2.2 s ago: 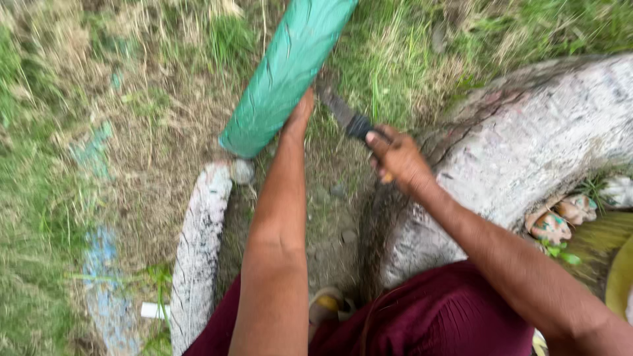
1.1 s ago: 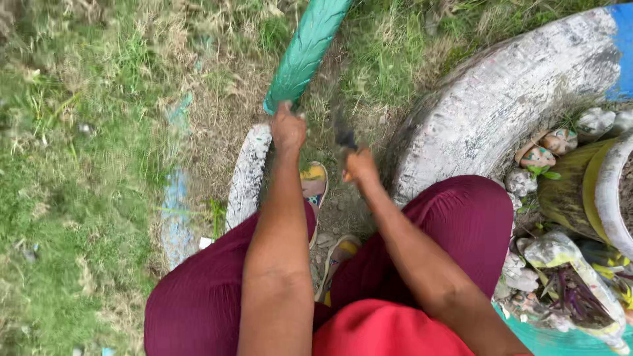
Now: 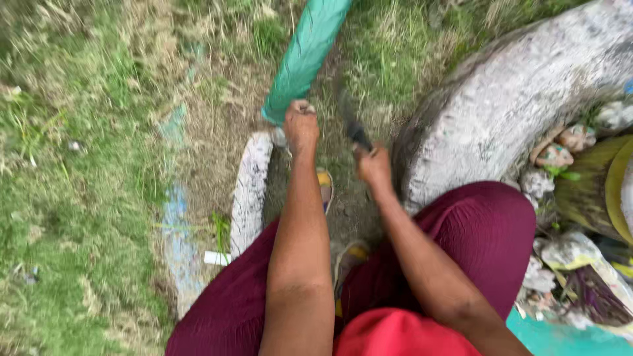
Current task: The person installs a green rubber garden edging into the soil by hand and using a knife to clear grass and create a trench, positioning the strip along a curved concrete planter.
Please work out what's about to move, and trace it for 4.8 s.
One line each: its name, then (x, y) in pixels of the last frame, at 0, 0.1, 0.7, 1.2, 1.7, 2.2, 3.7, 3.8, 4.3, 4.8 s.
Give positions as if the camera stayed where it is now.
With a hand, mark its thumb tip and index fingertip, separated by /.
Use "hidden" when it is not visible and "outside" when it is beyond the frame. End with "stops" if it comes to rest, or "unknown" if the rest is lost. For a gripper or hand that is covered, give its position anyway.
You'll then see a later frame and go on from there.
black-handled machete: (349, 119) (405, 71) (469, 66) (448, 73) (446, 75) (416, 80) (331, 121) (342, 101) (370, 80) (403, 46)
left hand: (309, 109)/(306, 107) (310, 113)/(307, 110) (308, 119)/(302, 115) (301, 120)/(297, 116) (301, 113)/(298, 107) (302, 113)/(300, 111) (308, 123)/(305, 116) (310, 124)/(305, 121) (306, 121)/(302, 115) (305, 128)/(302, 123)
right hand: (354, 145)/(358, 148) (392, 109)/(394, 114) (405, 117)/(404, 121) (405, 120)/(405, 122) (395, 120)/(394, 122) (378, 118)/(383, 120) (336, 150)/(342, 151) (358, 127)/(364, 130) (374, 118)/(377, 122) (387, 100)/(388, 103)

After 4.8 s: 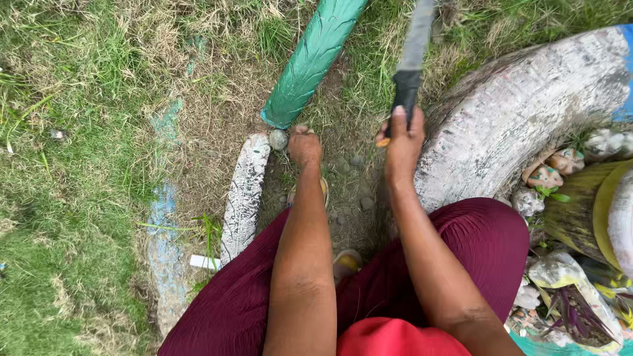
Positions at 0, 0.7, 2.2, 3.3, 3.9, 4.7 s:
black-handled machete: (410, 61) (401, 96) (382, 77) (347, 108) (350, 92) (348, 94)
left hand: (307, 135)/(305, 130) (315, 137)/(312, 125) (286, 102)/(286, 93) (293, 83)/(291, 73) (290, 100)/(293, 90) (288, 106)/(284, 96)
right hand: (393, 112)/(393, 115) (423, 115)/(436, 92) (416, 91)/(416, 74) (371, 111)/(370, 109) (366, 106)/(368, 95) (359, 107)/(361, 97)

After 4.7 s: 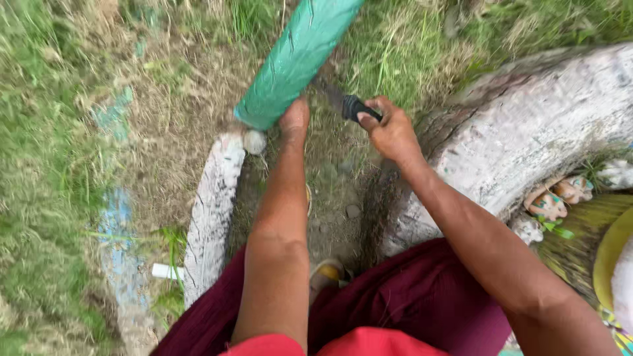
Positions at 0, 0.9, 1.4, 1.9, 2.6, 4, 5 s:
black-handled machete: (346, 103) (386, 111) (390, 109) (390, 109) (391, 107) (421, 106) (395, 118)
left hand: (277, 99)/(273, 87) (269, 96)/(275, 82) (347, 118)/(349, 107) (329, 82)/(329, 80) (302, 80)/(295, 77) (333, 117)/(336, 112) (339, 94)/(336, 101)
right hand: (359, 121)/(362, 106) (401, 130)/(411, 117) (407, 129)/(416, 113) (403, 128)/(414, 111) (402, 128)/(416, 112) (442, 124)/(450, 103) (415, 136)/(422, 116)

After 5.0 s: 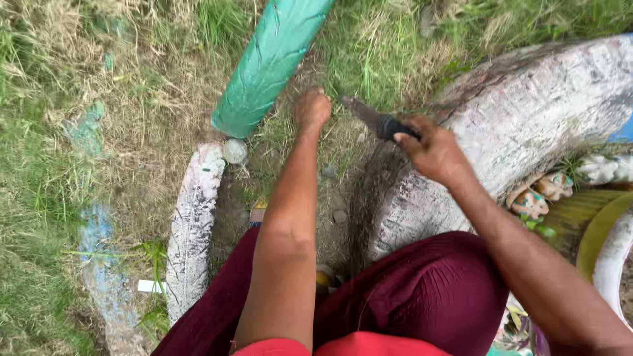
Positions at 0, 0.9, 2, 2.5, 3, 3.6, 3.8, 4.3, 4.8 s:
black-handled machete: (376, 121) (401, 111) (380, 115) (401, 103) (369, 124) (369, 107) (360, 129) (392, 130) (384, 134)
left hand: (323, 99)/(321, 106) (322, 85)/(322, 76) (321, 86)/(317, 82) (321, 96)/(323, 100) (322, 96)/(323, 98) (320, 100)/(323, 102) (321, 109)/(321, 112) (298, 121)/(296, 123) (321, 105)/(310, 94)
right hand: (395, 138)/(402, 118) (429, 141)/(430, 115) (405, 122)/(406, 108) (430, 131)/(430, 102) (395, 146)/(390, 131) (389, 129)/(392, 111) (377, 152)/(382, 135) (409, 151)/(417, 129) (397, 152)/(403, 136)

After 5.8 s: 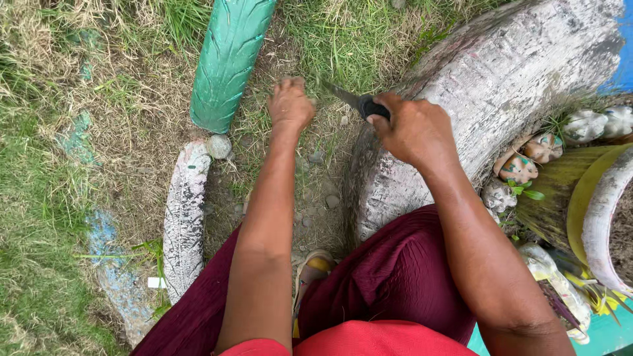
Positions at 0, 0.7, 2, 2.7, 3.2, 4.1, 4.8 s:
black-handled machete: (358, 102) (362, 91) (356, 95) (358, 93) (361, 91) (361, 89) (369, 79)
left hand: (311, 102)/(300, 81) (301, 118)/(300, 120) (292, 110)/(295, 97) (297, 90)/(305, 85) (311, 89)/(321, 84) (309, 89)/(310, 73) (285, 101)/(277, 82)
right hand: (373, 119)/(380, 104) (374, 112)/(386, 97) (367, 117)/(379, 96) (371, 115)/(381, 93) (374, 112)/(387, 90) (375, 113)/(390, 91) (387, 107)/(402, 87)

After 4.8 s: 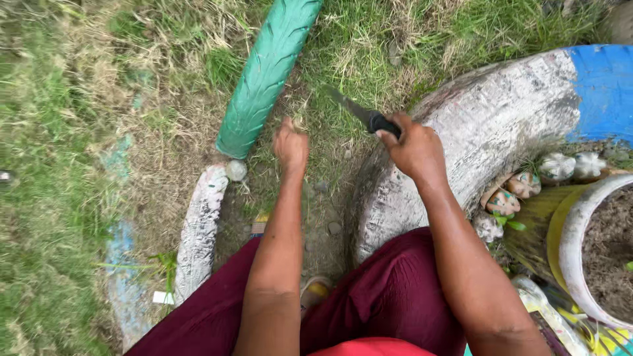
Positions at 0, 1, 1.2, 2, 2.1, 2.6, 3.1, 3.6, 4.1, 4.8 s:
black-handled machete: (364, 115) (457, 130) (446, 114) (405, 48) (416, 50) (416, 54) (405, 53) (400, 55) (397, 57) (382, 65)
left hand: (293, 133)/(288, 118) (318, 48)/outside (335, 42)/outside (342, 26)/outside (343, 24)/outside (342, 19)/outside (322, 19)/outside (306, 40)/(302, 24) (321, 69)/(318, 50) (307, 87)/(299, 75)
right hand: (379, 137)/(391, 122) (469, 165)/(487, 147) (457, 152)/(476, 128) (431, 88)/(438, 60) (439, 89)/(448, 61) (441, 92)/(449, 71) (433, 97)/(437, 71) (423, 88)/(427, 65) (426, 96)/(425, 69) (413, 95)/(413, 75)

